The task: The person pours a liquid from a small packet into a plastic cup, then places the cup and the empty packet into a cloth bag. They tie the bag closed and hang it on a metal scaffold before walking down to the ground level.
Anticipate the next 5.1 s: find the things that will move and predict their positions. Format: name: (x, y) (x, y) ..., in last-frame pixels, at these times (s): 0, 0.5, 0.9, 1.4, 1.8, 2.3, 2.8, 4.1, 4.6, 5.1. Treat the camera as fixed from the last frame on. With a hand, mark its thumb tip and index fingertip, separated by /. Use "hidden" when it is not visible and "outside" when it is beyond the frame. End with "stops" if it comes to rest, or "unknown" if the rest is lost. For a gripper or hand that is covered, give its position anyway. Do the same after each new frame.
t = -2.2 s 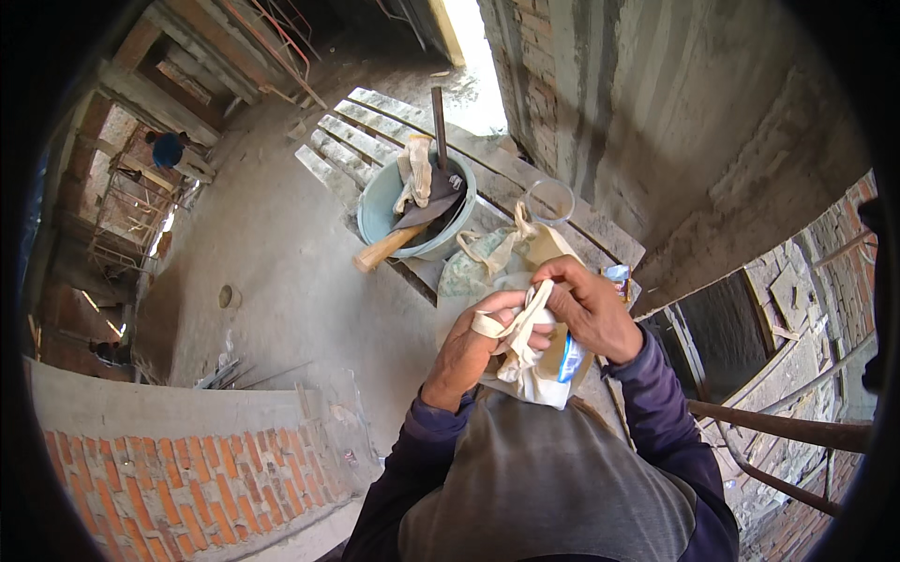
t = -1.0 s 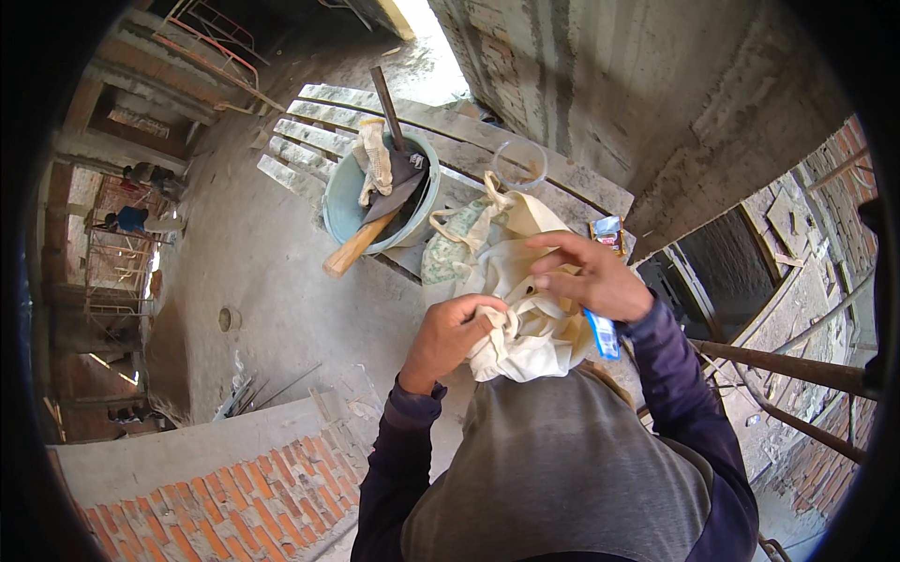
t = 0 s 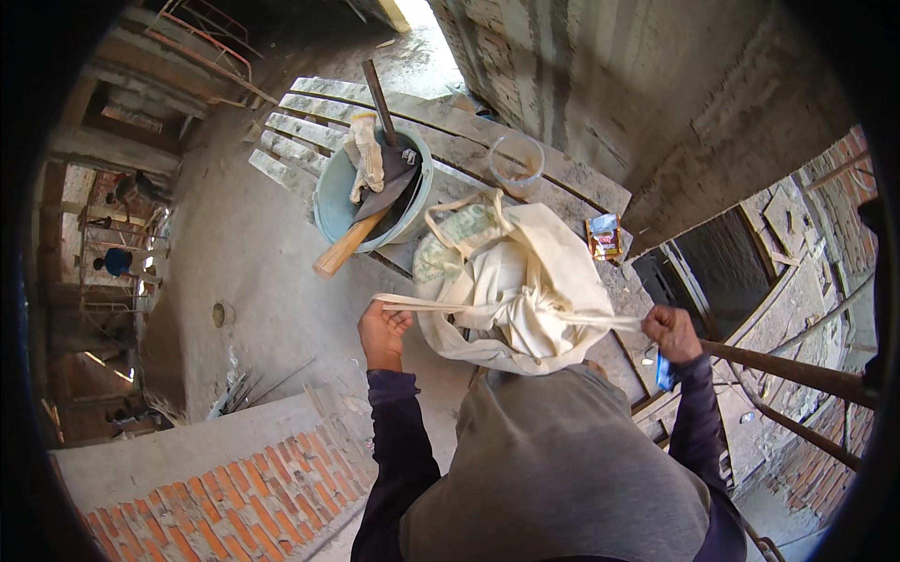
cream cloth tote bag with green print: (509, 274) (509, 274) (531, 280) (543, 272) (540, 278) (541, 284) (514, 295) (504, 291) (455, 411) (330, 516)
blue and white sachet: (664, 371) (575, 375) (643, 355) (628, 377) (631, 365) (615, 382) (590, 395) (631, 400) (657, 398) (635, 394)
left hand: (378, 293)/(393, 295) (509, 301)/(506, 294) (438, 226)/(426, 241) (432, 259)/(435, 255) (440, 301)/(444, 278) (447, 308)/(450, 302) (413, 287)/(418, 271) (529, 351)/(531, 338) (500, 337)/(520, 313) (261, 292)/(263, 257)
right hand: (643, 324)/(650, 330) (530, 324)/(523, 306) (609, 303)/(614, 290) (590, 331)/(581, 330) (594, 321)/(589, 314) (591, 331)/(593, 318) (537, 359)/(546, 349) (584, 366)/(586, 360) (599, 376)/(596, 364) (668, 377)/(660, 345)

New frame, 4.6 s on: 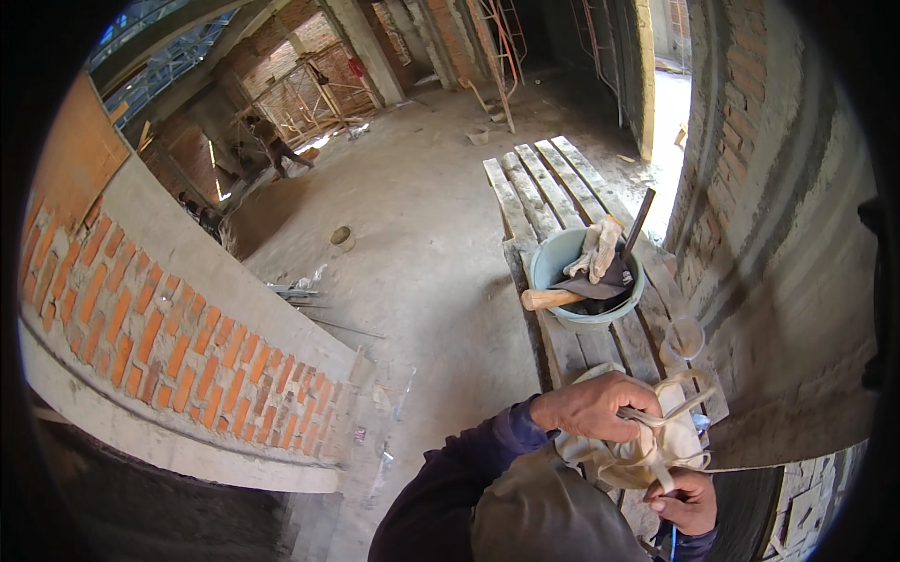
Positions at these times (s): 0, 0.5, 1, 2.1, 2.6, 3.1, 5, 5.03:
cream cloth tote bag with green print: (640, 443) (627, 431) (608, 414) (627, 401) (659, 421) (657, 425) (645, 414) (646, 413)
blue and white sachet: (674, 541) (673, 523) (670, 501) (657, 480) (642, 522) (637, 518) (675, 500) (670, 501)
left hand: (632, 434)/(650, 428) (539, 283)/(547, 262) (683, 474)/(680, 465) (636, 466)/(663, 442) (638, 393)/(625, 403) (619, 362)/(602, 383) (568, 408)/(579, 400) (574, 411)/(586, 403)
right hand: (653, 503)/(653, 496) (706, 515)/(713, 494) (686, 430)/(687, 411) (639, 427)/(631, 433) (634, 453)/(626, 449) (634, 464)/(637, 479) (663, 434)/(666, 429) (658, 433)/(661, 429)

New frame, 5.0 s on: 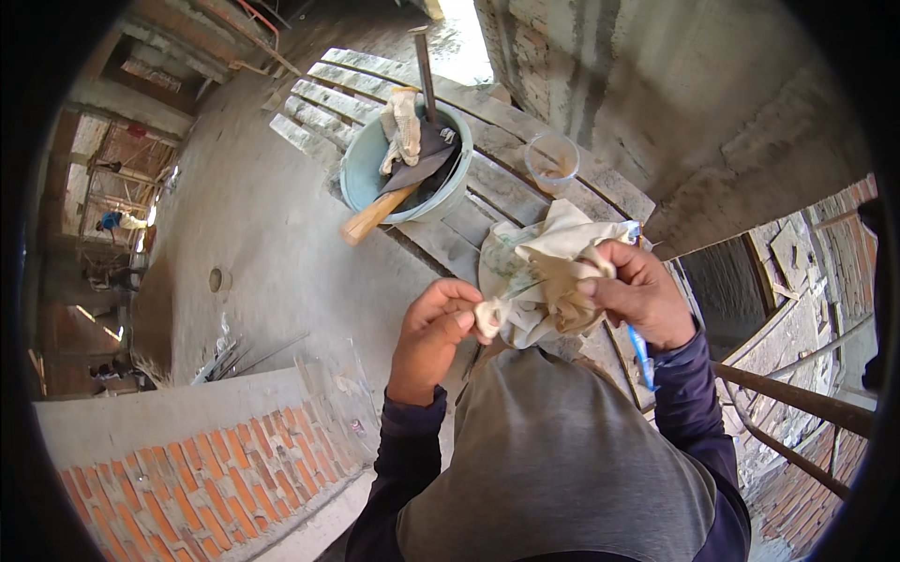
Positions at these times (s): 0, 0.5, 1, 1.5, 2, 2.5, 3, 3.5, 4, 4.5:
cream cloth tote bag with green print: (548, 270) (553, 257) (559, 247) (630, 299) (656, 354) (780, 427) (776, 379) (758, 343) (796, 355) (723, 434)
blue and white sachet: (641, 355) (581, 391) (595, 418) (608, 551) outside hidden hidden (847, 448) hidden outside
left hand: (465, 316)/(474, 296) (500, 323)/(501, 276) (544, 302)/(546, 272) (608, 377)/(631, 357) (756, 512)/(748, 498) unknown
right hand: (577, 287)/(578, 278) (524, 330)/(529, 312) (536, 336)/(551, 313) (629, 480)/(638, 457) (755, 535)/(775, 529) unknown

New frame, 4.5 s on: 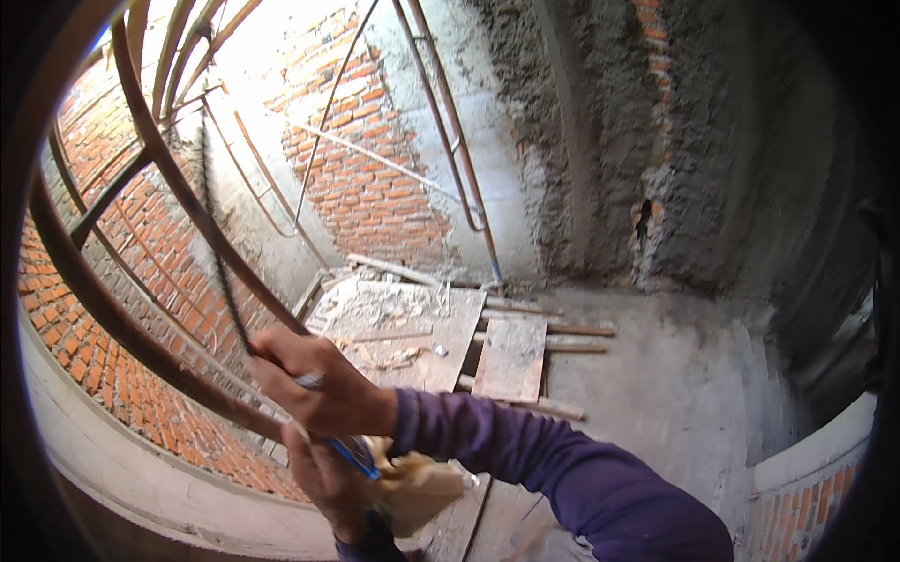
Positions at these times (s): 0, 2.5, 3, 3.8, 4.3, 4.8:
cream cloth tote bag with green print: (415, 489) (465, 139) (470, 173) (470, 173) hidden hidden
blue and white sachet: (354, 455) hidden hidden (617, 375) (683, 519) outside
left hand: (307, 431)/(315, 415) (563, 221)/(542, 248) (546, 254)/(540, 277) (609, 388)/(594, 404) (684, 524)/(673, 533) outside
right hand: (256, 367)/(261, 362) (440, 67)/(433, 68) unknown

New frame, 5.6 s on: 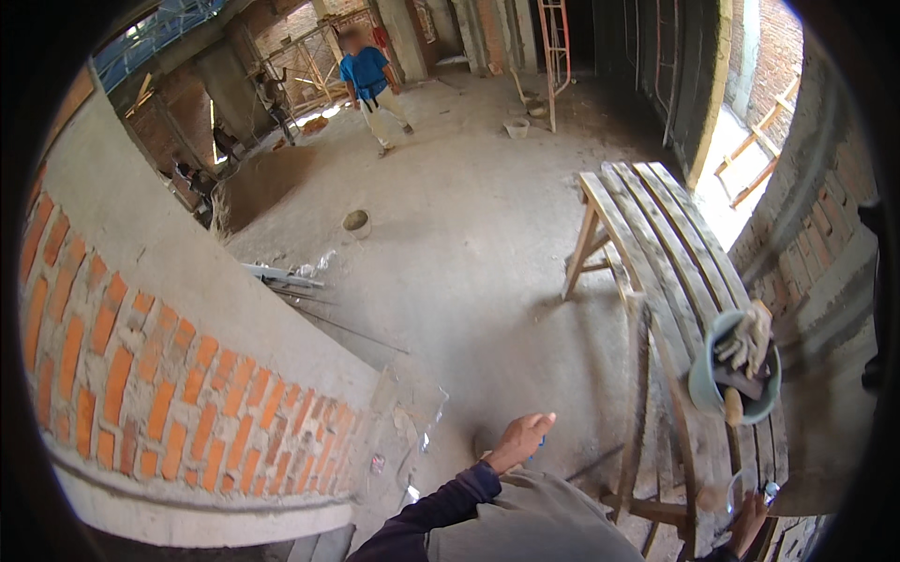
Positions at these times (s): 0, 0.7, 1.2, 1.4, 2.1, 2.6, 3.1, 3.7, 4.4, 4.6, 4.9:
blue and white sachet: (540, 441) hidden hidden hidden hidden hidden hidden hidden (203, 237) stops
clear plastic cup: (720, 496) (496, 290) (435, 223) (399, 218) (423, 216) (315, 188) (332, 195) (262, 198) (250, 208) (244, 210) (216, 209)
left hand: (552, 416)/(538, 434) (444, 319)/(438, 327) (416, 368)/(414, 371) (419, 354)/(420, 356) (324, 221)/(326, 228) (293, 259)/(296, 261) (260, 241)/(260, 242) (238, 241)/(241, 246) (202, 235)/(203, 238) stops
right hand: (749, 493)/(744, 498) (512, 288)/(510, 284) (433, 215)/(435, 217) (405, 208)/(406, 211) (426, 209)/(431, 210) (318, 183)/(319, 185) (336, 195)/(339, 194) (263, 195)/(267, 195) (253, 205)/(254, 206) (245, 207)/(247, 207) (217, 206)/(219, 206)

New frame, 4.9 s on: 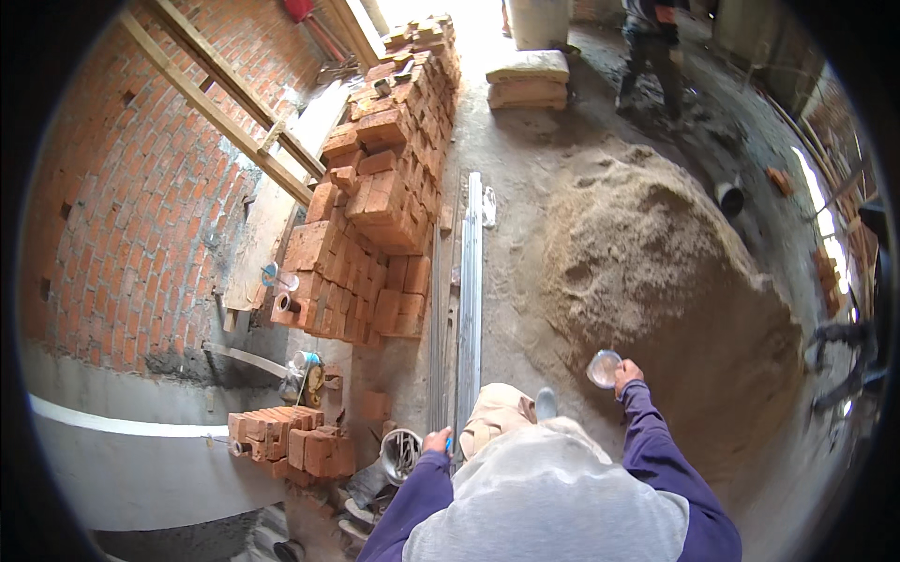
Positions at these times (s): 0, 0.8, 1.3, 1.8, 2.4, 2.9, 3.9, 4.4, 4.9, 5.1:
blue and white sachet: (450, 443) (445, 157) (439, 153) (434, 89) hidden hidden outside outside outside outside
clear plastic cup: (605, 370) (591, 241) (534, 84) (528, 99) (508, 52) (503, 42) outside outside (488, 7) (488, 7)
left hand: (451, 433)/(449, 438) (447, 144)/(446, 154) (440, 143)/(439, 152) (438, 84)/(434, 90) (455, 37)/(452, 42) (476, 14)/(474, 20) outside outside outside outside
right hand: (616, 370)/(619, 370) (599, 243)/(600, 246) (542, 80)/(544, 85) (533, 95)/(536, 98) (512, 49)/(513, 52) (508, 39)/(509, 42) outside outside (492, 4)/(492, 6) (491, 4)/(492, 6)

